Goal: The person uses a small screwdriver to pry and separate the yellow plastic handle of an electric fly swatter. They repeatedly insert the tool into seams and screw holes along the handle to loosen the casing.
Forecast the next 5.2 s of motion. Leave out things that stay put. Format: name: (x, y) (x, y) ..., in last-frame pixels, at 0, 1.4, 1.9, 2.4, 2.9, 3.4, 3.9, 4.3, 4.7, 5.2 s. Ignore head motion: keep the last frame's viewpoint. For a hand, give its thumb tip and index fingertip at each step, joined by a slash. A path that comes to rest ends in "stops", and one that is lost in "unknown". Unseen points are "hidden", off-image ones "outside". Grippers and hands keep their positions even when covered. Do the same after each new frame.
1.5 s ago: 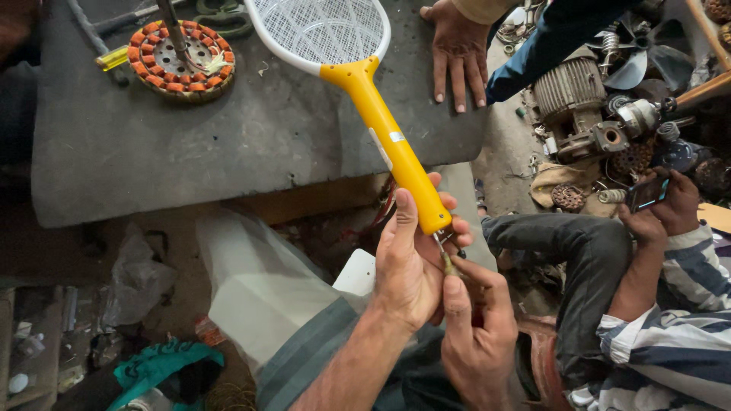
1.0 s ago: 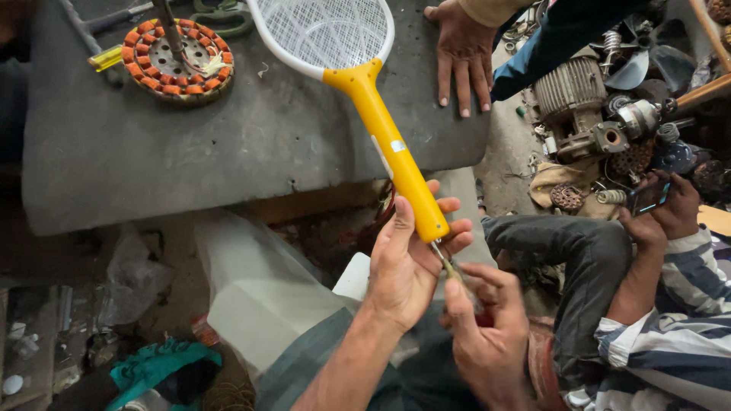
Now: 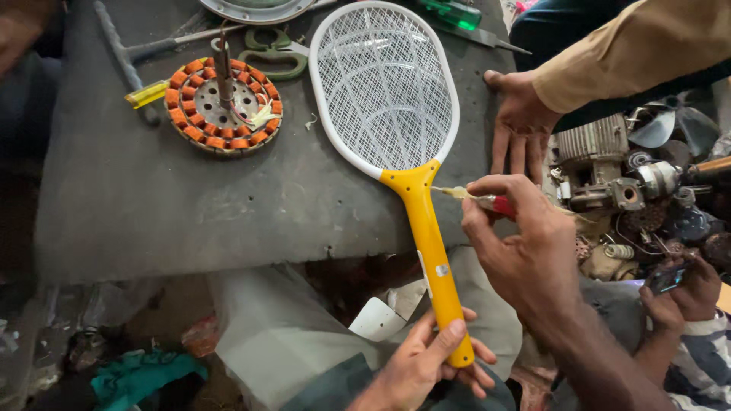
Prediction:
yellow and white electric fly swatter: (411, 182) (415, 181) (416, 183) (416, 181) (421, 182) (411, 185) (405, 179) (403, 179) (390, 169) (402, 177)
small red and clear screwdriver: (475, 199) (458, 171) (447, 173) (432, 180) (440, 184) (487, 180) (480, 340) (478, 342) (494, 318) (477, 281)
left hand: (454, 324)/(470, 317) (460, 320)/(474, 316) (462, 321)/(478, 318) (469, 323)/(479, 317) (475, 324)/(489, 318) (407, 254)/(445, 254) (409, 252)/(443, 247) (410, 255)/(445, 248) (410, 277)/(442, 262) (373, 281)/(421, 294)
right hand: (468, 205)/(478, 188) (458, 196)/(484, 180) (436, 185)/(446, 170) (426, 197)/(415, 174) (454, 203)/(427, 188) (503, 186)/(495, 172) (444, 333)/(463, 297) (440, 332)/(458, 297) (469, 323)/(480, 286) (486, 292)/(477, 271)

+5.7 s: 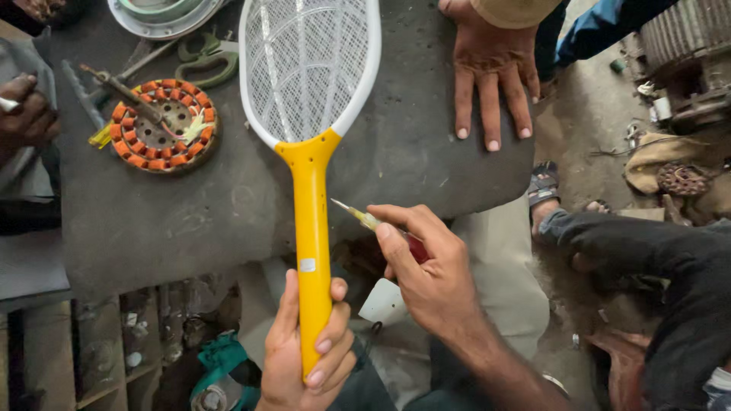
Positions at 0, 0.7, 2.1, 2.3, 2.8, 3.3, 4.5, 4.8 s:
yellow and white electric fly swatter: (308, 152) (311, 157) (309, 162) (310, 165) (315, 169) (314, 168) (316, 174) (318, 173)
small red and clear screwdriver: (380, 227) (374, 223) (354, 235) (377, 227) (399, 187) (382, 193) stops
left hand: (286, 279)/(338, 293) (285, 278)/(338, 293) (285, 278)/(340, 294) (284, 283)/(337, 281) (336, 210)/(282, 173) (333, 190)/(316, 158) (338, 216)/(311, 165) (344, 217)/(314, 164)
right hand: (382, 228)/(370, 213) (375, 228)/(367, 210) (363, 242)/(352, 227) (383, 234)/(378, 214) (393, 198)/(396, 179) (380, 202)/(382, 183) (384, 211)/(379, 189) (387, 212)/(380, 190)

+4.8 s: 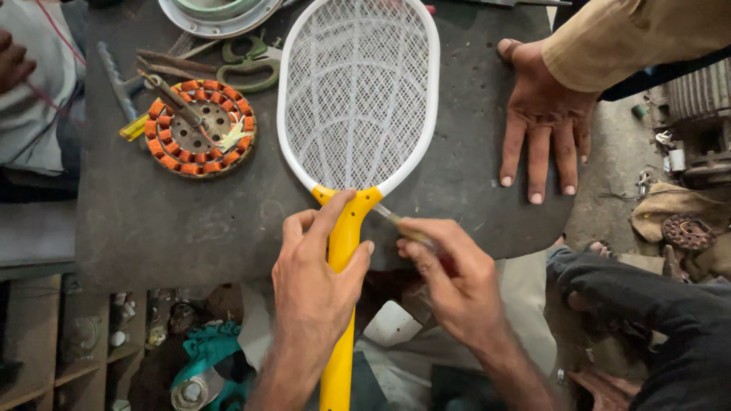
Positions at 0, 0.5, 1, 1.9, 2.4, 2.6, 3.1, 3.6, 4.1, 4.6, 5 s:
yellow and white electric fly swatter: (347, 201) (351, 198) (350, 205) (353, 201) (354, 203) (356, 203) (359, 208) (335, 204) (320, 200) (320, 204) (320, 206)
small red and clear screwdriver: (413, 233) (403, 246) (402, 249) (389, 244) (414, 258) (449, 232) (417, 188) (364, 202) (313, 186) (329, 183) (349, 198)
left hand: (367, 248)/(345, 191) (366, 241)/(343, 186) (355, 239)/(325, 191) (363, 252)/(331, 222) (356, 252)/(330, 227) (353, 252)/(329, 225) (352, 260)/(330, 225) (350, 260)/(321, 227) (339, 256)/(312, 226) stops
right hand: (412, 251)/(407, 226) (406, 261)/(395, 236) (392, 256)/(393, 233) (377, 251)/(385, 244) (397, 265)/(400, 243) (433, 233)/(446, 210) (400, 195)/(407, 175) (354, 209)/(365, 179) (308, 210)/(311, 179) (312, 209)/(321, 158) (305, 199)/(315, 171)

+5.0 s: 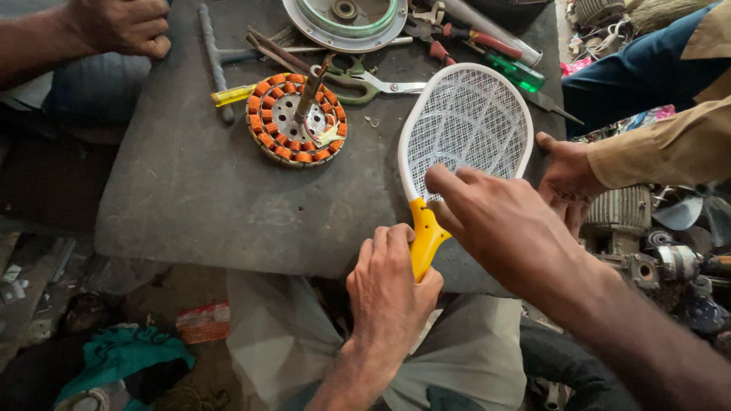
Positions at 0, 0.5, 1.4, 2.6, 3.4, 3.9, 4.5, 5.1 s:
yellow and white electric fly swatter: (432, 221) (455, 226) (456, 228) (459, 232) (465, 233) (462, 239) (446, 231) (443, 229)
small red and clear screwdriver: (470, 221) (498, 243) (443, 271) (421, 258) (428, 260) (424, 257) (468, 290) (479, 265)
left hand: (428, 268)/(409, 235) (440, 284)/(422, 259) (449, 301)/(471, 301) (445, 297)/(472, 297) (450, 299)/(472, 299) (475, 310)/(498, 311) (431, 297)/(459, 299) (423, 297)/(449, 298)
right hand: (437, 212)/(448, 193) (501, 255)/(509, 234) (433, 277)/(453, 282) (424, 283)/(426, 259) (444, 308)/(469, 298) (411, 302)/(413, 287) (452, 288)/(472, 268) (462, 259)/(473, 250)

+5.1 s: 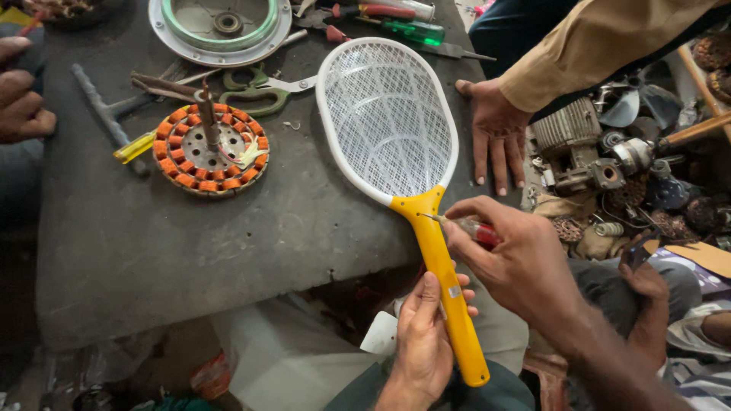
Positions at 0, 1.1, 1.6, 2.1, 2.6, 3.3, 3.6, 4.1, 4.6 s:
small red and clear screwdriver: (465, 227) (442, 206) (458, 212) (474, 219) (489, 226) (467, 212) (454, 210) (456, 209) (476, 195)
left hand: (426, 277)/(451, 268) (439, 274)/(461, 267) (439, 276)/(462, 266) (428, 276)/(453, 265) (435, 287)/(457, 276) (429, 284)/(454, 276) (427, 284)/(452, 278) (425, 285)/(450, 275) (419, 291)/(444, 280)
right hand: (447, 228)/(454, 215) (427, 212)/(422, 199) (556, 179)/(549, 177) (665, 220)/(674, 205) (475, 233)/(480, 219) (456, 212)/(468, 206) (441, 212)/(455, 204) (449, 219)/(450, 200) (461, 202)/(464, 188)

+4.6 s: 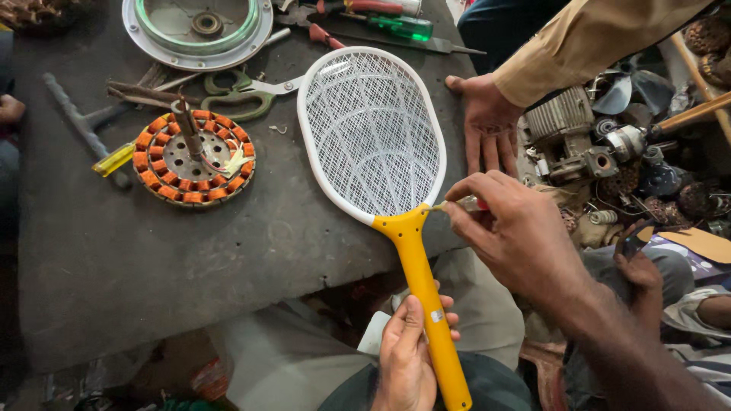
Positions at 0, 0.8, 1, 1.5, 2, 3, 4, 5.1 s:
yellow and white electric fly swatter: (402, 224) (388, 234) (373, 263) (394, 239) (395, 241) (397, 247) (379, 208) (350, 196)
small red and clear screwdriver: (466, 205) (457, 194) (431, 228) (434, 194) (419, 193) (395, 206) (460, 268) (411, 262)
left hand: (408, 301)/(434, 287) (383, 277)/(405, 271) (402, 222)/(419, 226) (383, 271)/(413, 268) (388, 286)/(421, 281) (387, 290)/(418, 287) (443, 319)/(402, 292) (377, 323)/(354, 292)
right hand: (451, 214)/(454, 198) (454, 201)/(458, 183) (434, 227)/(437, 214) (429, 187)/(439, 179) (408, 191)/(423, 172) (381, 190)/(390, 171) (463, 274)/(463, 259) (412, 270)/(407, 256)

